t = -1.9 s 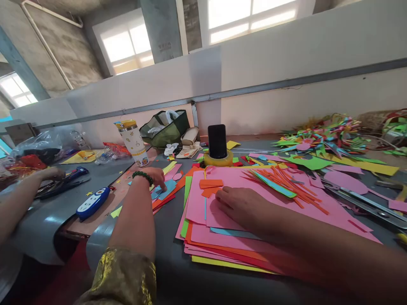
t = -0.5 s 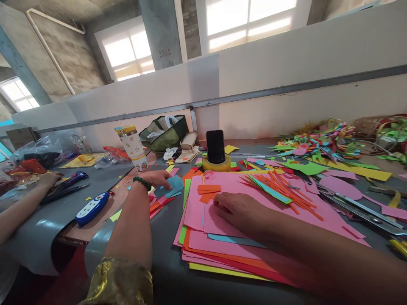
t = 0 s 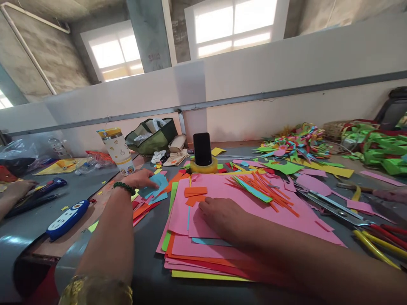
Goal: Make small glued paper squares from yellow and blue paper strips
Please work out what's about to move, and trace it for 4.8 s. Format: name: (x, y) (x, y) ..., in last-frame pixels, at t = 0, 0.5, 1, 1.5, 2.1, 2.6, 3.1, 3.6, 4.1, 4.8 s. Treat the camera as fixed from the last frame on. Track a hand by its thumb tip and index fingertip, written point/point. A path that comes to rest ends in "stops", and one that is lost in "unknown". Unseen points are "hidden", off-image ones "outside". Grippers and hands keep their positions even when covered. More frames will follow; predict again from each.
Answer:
small blue paper pieces: (157, 184) (156, 180) (156, 175) (161, 186) (158, 194) (179, 174) (201, 174) (202, 197) (200, 192) (200, 190)
left hand: (157, 189)/(152, 185) (156, 186)/(151, 183) (157, 183)/(154, 183) (161, 201)/(157, 194) (159, 195)/(154, 188) (189, 170)/(186, 172) (213, 181)/(207, 186) (216, 199)/(211, 200) (212, 192)/(207, 193) (203, 204)/(205, 195)
right hand: (207, 213)/(205, 216) (209, 215)/(206, 218) (208, 212)/(205, 216) (205, 212)/(205, 215) (204, 210)/(204, 215) (196, 197)/(199, 183) (198, 198)/(199, 200) (202, 184)/(203, 178) (207, 176)/(206, 166) (205, 180)/(202, 176)

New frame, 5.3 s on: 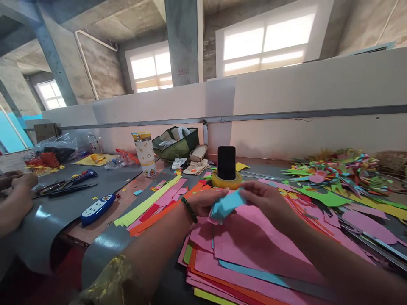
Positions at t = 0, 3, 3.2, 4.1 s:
small blue paper pieces: (226, 205) (211, 214) stops
bunch of yellow paper strips: (149, 202) (159, 180) (170, 186) (247, 236)
left hand: (233, 188)/(233, 202) (168, 173)/(163, 179) (178, 167)/(183, 167) (252, 204)/(258, 213)
right hand: (240, 190)/(239, 188) (236, 209)/(233, 212) (239, 196)/(236, 207) (258, 179)/(257, 174)

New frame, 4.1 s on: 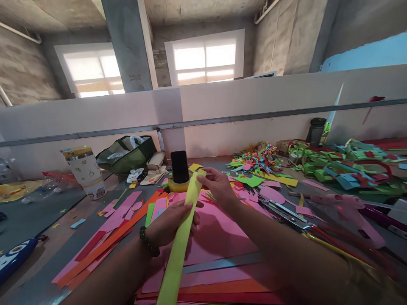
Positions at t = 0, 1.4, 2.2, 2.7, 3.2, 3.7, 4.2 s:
bunch of yellow paper strips: (183, 233) (172, 244) (171, 237) (148, 228) (101, 221) (172, 245) (176, 244)
left hand: (194, 200)/(201, 207) (187, 193)/(192, 200) (189, 197)/(187, 195) (156, 183)/(149, 186) (124, 171)/(126, 173) (191, 187)/(193, 191) (188, 189)/(195, 194)
right hand: (196, 177)/(198, 172) (189, 187)/(191, 186) (190, 184)/(193, 184) (191, 182)/(193, 182) (189, 182)/(192, 184) (192, 179)/(191, 183) (188, 186)/(192, 187)

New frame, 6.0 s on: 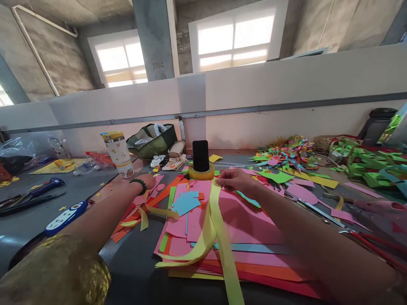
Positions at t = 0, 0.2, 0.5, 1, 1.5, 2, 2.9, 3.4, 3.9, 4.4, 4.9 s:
bunch of yellow paper strips: (218, 229) (219, 229) (224, 231) (215, 225) (209, 220) (209, 222) (233, 221) (215, 217) (210, 220) (209, 218) (219, 199)
right hand: (214, 181)/(220, 184) (216, 183)/(221, 185) (219, 184)/(223, 186) (215, 177)/(220, 181) (217, 171)/(215, 168) (215, 172)/(208, 166) (230, 161)/(230, 156) (222, 165)/(218, 161) (218, 172)/(209, 164) (229, 158)/(226, 151) (243, 147)/(247, 146)

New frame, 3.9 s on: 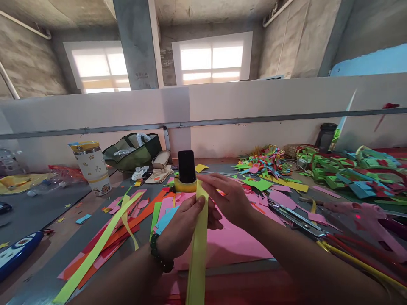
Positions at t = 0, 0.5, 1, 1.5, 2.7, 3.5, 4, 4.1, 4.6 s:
bunch of yellow paper strips: (199, 241) (199, 238) (208, 213) (181, 202) (175, 199) (180, 195) (181, 193) (190, 200) (195, 209)
left hand: (209, 195)/(214, 209) (216, 206)/(222, 214) (214, 218)/(218, 221) (186, 188)/(192, 184) (183, 184)/(180, 187) (184, 182)/(189, 179) (193, 184)/(193, 192) (203, 195)/(201, 207) (207, 214)/(207, 227)
right hand: (206, 184)/(195, 176) (215, 169)/(212, 161) (228, 157)/(231, 156) (192, 214)/(185, 216) (186, 226)/(181, 231) (184, 214)/(204, 210) (191, 202)/(207, 200) (196, 198)/(202, 183) (204, 193)/(205, 183)

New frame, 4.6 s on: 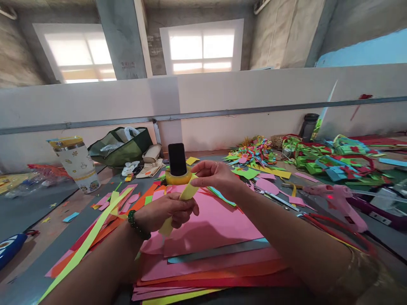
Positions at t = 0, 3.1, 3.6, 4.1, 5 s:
bunch of yellow paper strips: (183, 198) (174, 192) (179, 198) (183, 194) (195, 204)
left hand: (195, 202)/(196, 214) (178, 175)/(177, 185) (185, 180)/(187, 190) (188, 191)/(189, 188) (198, 202)/(205, 213)
right hand: (192, 182)/(193, 174) (297, 218)/(299, 220) (192, 218)/(185, 217) (189, 206)/(189, 209) (196, 201)/(196, 204)

